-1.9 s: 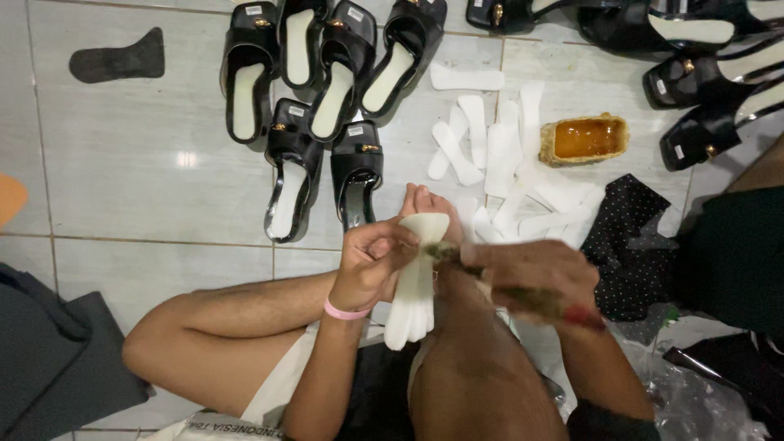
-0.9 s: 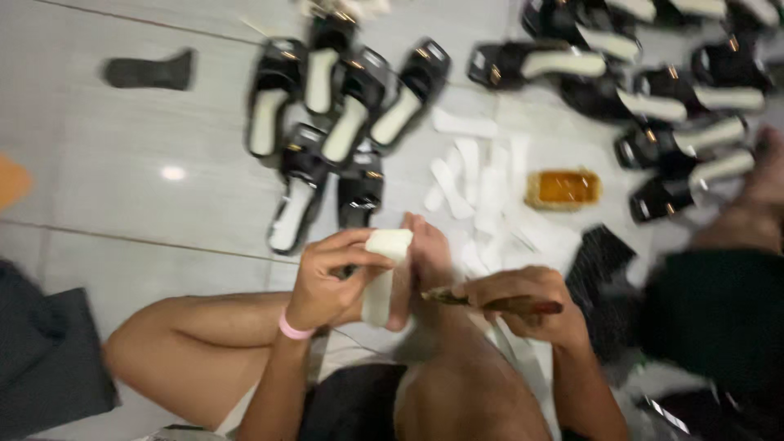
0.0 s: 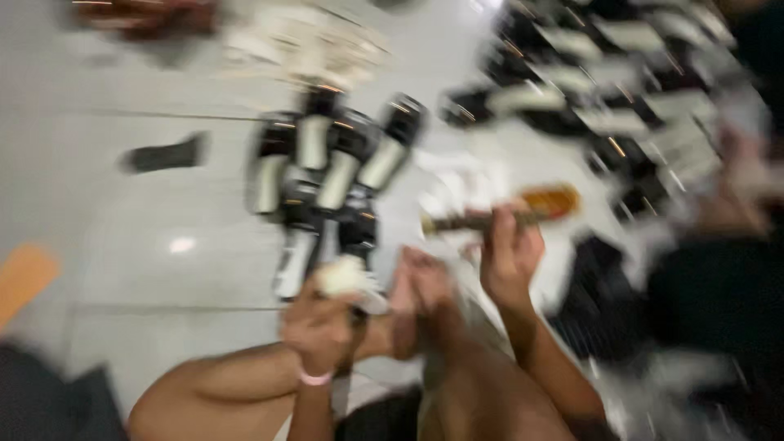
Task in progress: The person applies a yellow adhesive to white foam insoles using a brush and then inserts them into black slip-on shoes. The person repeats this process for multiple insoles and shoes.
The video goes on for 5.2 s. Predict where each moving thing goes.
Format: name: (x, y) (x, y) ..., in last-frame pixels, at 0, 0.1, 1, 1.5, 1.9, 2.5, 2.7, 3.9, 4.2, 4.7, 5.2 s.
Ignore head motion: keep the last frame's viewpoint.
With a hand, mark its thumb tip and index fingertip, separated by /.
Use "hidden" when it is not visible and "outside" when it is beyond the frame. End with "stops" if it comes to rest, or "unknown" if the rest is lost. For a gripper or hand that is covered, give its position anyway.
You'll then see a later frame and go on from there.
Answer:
glue brush with red-tipped handle: (484, 222) (568, 206) (580, 195) (671, 240) (585, 289) (575, 296) (550, 283) (565, 293) (502, 286) (505, 287) (506, 292)
stack of white foam insoles: (348, 279) (360, 290) (448, 279) (443, 288) (484, 313) (469, 314) (470, 313) (451, 282) (445, 270) stops
left hand: (344, 294)/(347, 286) (343, 284)/(339, 275) (447, 294)/(430, 254) (433, 297)/(420, 247) (474, 324)/(468, 262) (460, 327)/(459, 270) (458, 323)/(457, 268) (444, 295)/(435, 252) (453, 294)/(441, 264) (449, 292)/(446, 273) (446, 289)/(432, 264)
right hand: (503, 217)/(493, 209) (564, 204)/(563, 196) (574, 186)/(579, 177) (671, 226)/(675, 225) (581, 292)/(568, 282) (555, 295)/(547, 296) (548, 291)/(531, 285) (550, 298)/(543, 287) (470, 311)/(483, 267) (469, 309)/(485, 298) (467, 314)/(491, 310)

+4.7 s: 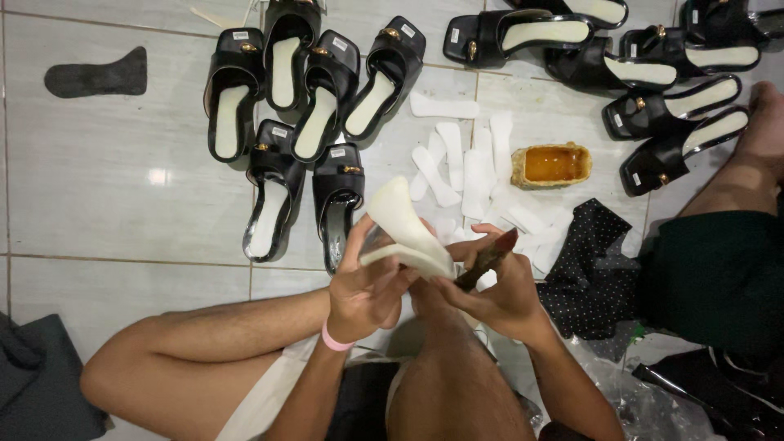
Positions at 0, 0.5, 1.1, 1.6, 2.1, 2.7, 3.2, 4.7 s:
glue brush with red-tipped handle: (484, 261) (483, 267) (487, 273) (489, 276) (547, 281) (644, 177) (602, 152) (512, 296)
stack of white foam insoles: (407, 230) (407, 233) (411, 236) (417, 238) (425, 237) (406, 225) (413, 238) (419, 228)
left hand: (412, 267)/(406, 249) (408, 263)/(389, 236) (419, 273)/(368, 235) (422, 275)/(417, 246) (416, 268)/(412, 221) (397, 256)/(394, 212) (408, 268)/(406, 225) (413, 261)/(406, 213)
right hand: (437, 284)/(458, 273) (435, 289)/(463, 287) (436, 293)/(463, 286) (441, 297)/(462, 288) (500, 276)/(517, 274) (622, 173)/(631, 167) (588, 149)/(598, 140) (485, 296)/(494, 282)

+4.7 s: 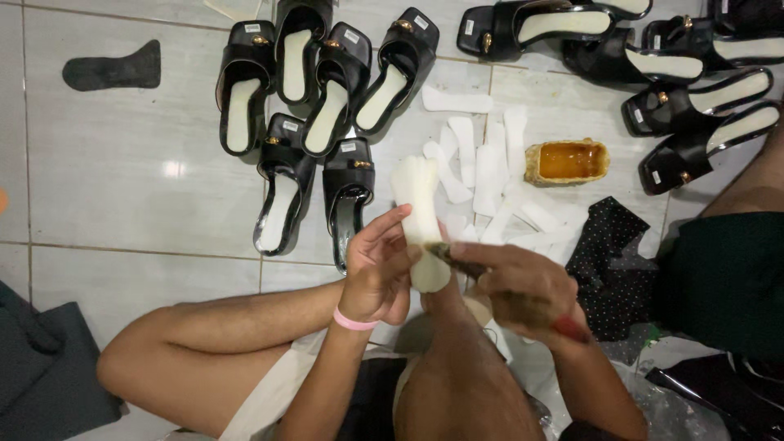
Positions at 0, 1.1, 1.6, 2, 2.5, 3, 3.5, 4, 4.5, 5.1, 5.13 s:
glue brush with red-tipped handle: (508, 292) (492, 318) (509, 281) (501, 307) (511, 274) (499, 270) (501, 296) (511, 262) (486, 306) (467, 302) (463, 298)
stack of white foam insoles: (421, 224) (388, 201) (390, 202) (397, 203) (400, 205) (399, 203) (393, 203) (395, 207) (387, 201) (368, 210) (370, 213)
left hand: (415, 256)/(409, 209) (388, 222)/(370, 195) (398, 229)/(377, 194) (402, 229)/(384, 192) (404, 236)/(391, 193) (406, 232)/(388, 189) (402, 221)/(376, 187) (400, 228)/(377, 193) (391, 221)/(370, 190) (370, 232)/(358, 197) (369, 233)/(357, 198)
right hand: (483, 291)/(491, 277) (455, 317)/(480, 312) (472, 259)/(488, 262) (489, 304)/(485, 290) (474, 280)/(481, 277) (473, 255)/(481, 255) (472, 288)/(477, 283) (474, 249)/(488, 245) (462, 296)/(467, 294) (449, 288)/(460, 289) (448, 282)/(457, 281)

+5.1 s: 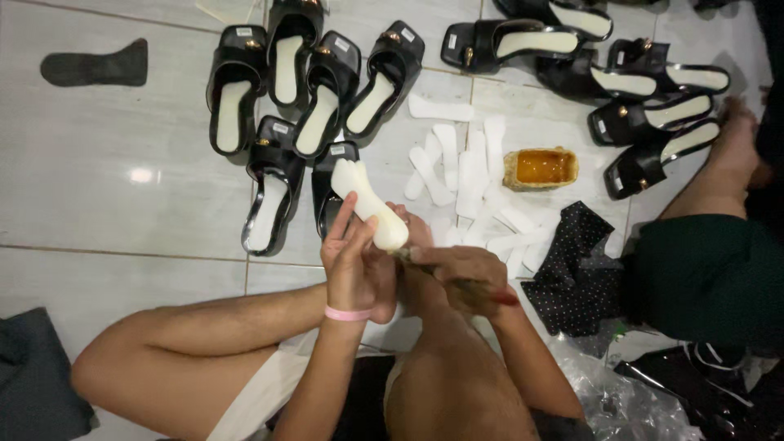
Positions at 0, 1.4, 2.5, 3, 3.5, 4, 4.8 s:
glue brush with red-tipped handle: (458, 278) (546, 228) (551, 219) stops
stack of white foam insoles: (369, 206) (325, 249) (418, 235) (414, 242) stops
left hand: (370, 223)/(355, 193) (334, 278)/(324, 252) (414, 262)/(400, 262) (413, 276)/(407, 245) (416, 283)/(421, 258) (416, 278)/(420, 258) (411, 283)/(413, 254)
right hand: (441, 269)/(450, 268) (553, 229)/(546, 226) (424, 252)/(444, 223) (420, 264)/(434, 240) (422, 275)/(436, 239) (427, 271)/(448, 242) (423, 271)/(427, 255)

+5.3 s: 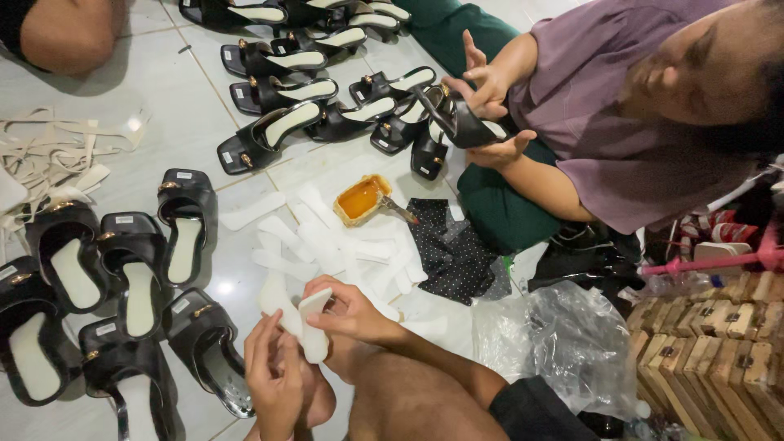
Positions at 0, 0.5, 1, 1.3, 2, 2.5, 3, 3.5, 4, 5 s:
stack of white foam insoles: (279, 306) (129, 411) outside outside outside stops
single white foam insole: (314, 323) (331, 311) (324, 303) (323, 292) (281, 356) (306, 331) (242, 353) (267, 328) (244, 349) (241, 355)
left hand: (293, 341)/(278, 316) (280, 324)/(317, 311) (265, 326)/(324, 317) (239, 310)/(306, 299) (267, 386)/(265, 351) (288, 369)/(266, 309) (261, 374)/(242, 373) (289, 360)/(254, 366) (243, 397)/(214, 390) (248, 389)/(225, 379)
right hand: (312, 322)/(305, 305) (327, 306)/(325, 275) (319, 298)/(318, 262) (317, 290)/(318, 255) (282, 359)/(242, 303) (302, 340)/(258, 292) (289, 327)/(277, 303) (273, 328)/(270, 294) (242, 355)/(234, 311) (241, 361)/(224, 318)

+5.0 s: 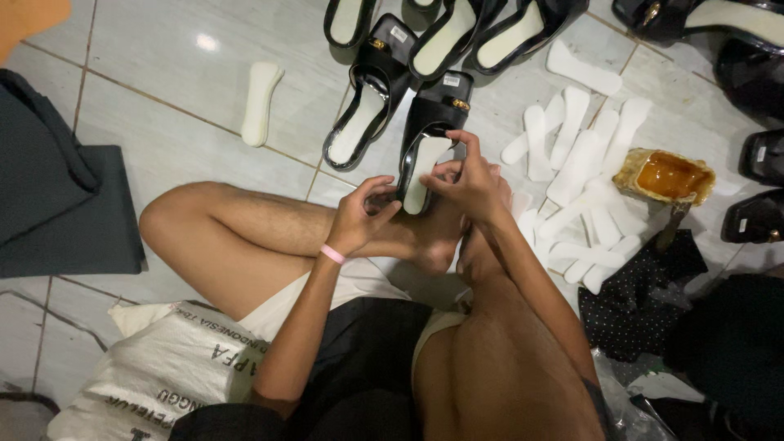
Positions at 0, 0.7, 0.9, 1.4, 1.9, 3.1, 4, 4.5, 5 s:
left hand: (403, 204)/(397, 174) (409, 203)/(400, 171) (410, 204)/(403, 171) (411, 203)/(402, 161) (412, 203)/(403, 161) (413, 204)/(415, 172) (415, 206)/(416, 173) (417, 202)/(423, 172) (415, 181)/(419, 153)
right hand: (420, 177)/(447, 130) (417, 176)/(444, 127) (418, 176)/(444, 127) (418, 179)/(445, 125) (415, 178)/(449, 121) (418, 180)/(425, 151) (417, 182)/(423, 152) (428, 168)/(428, 148) (440, 162)/(435, 142)

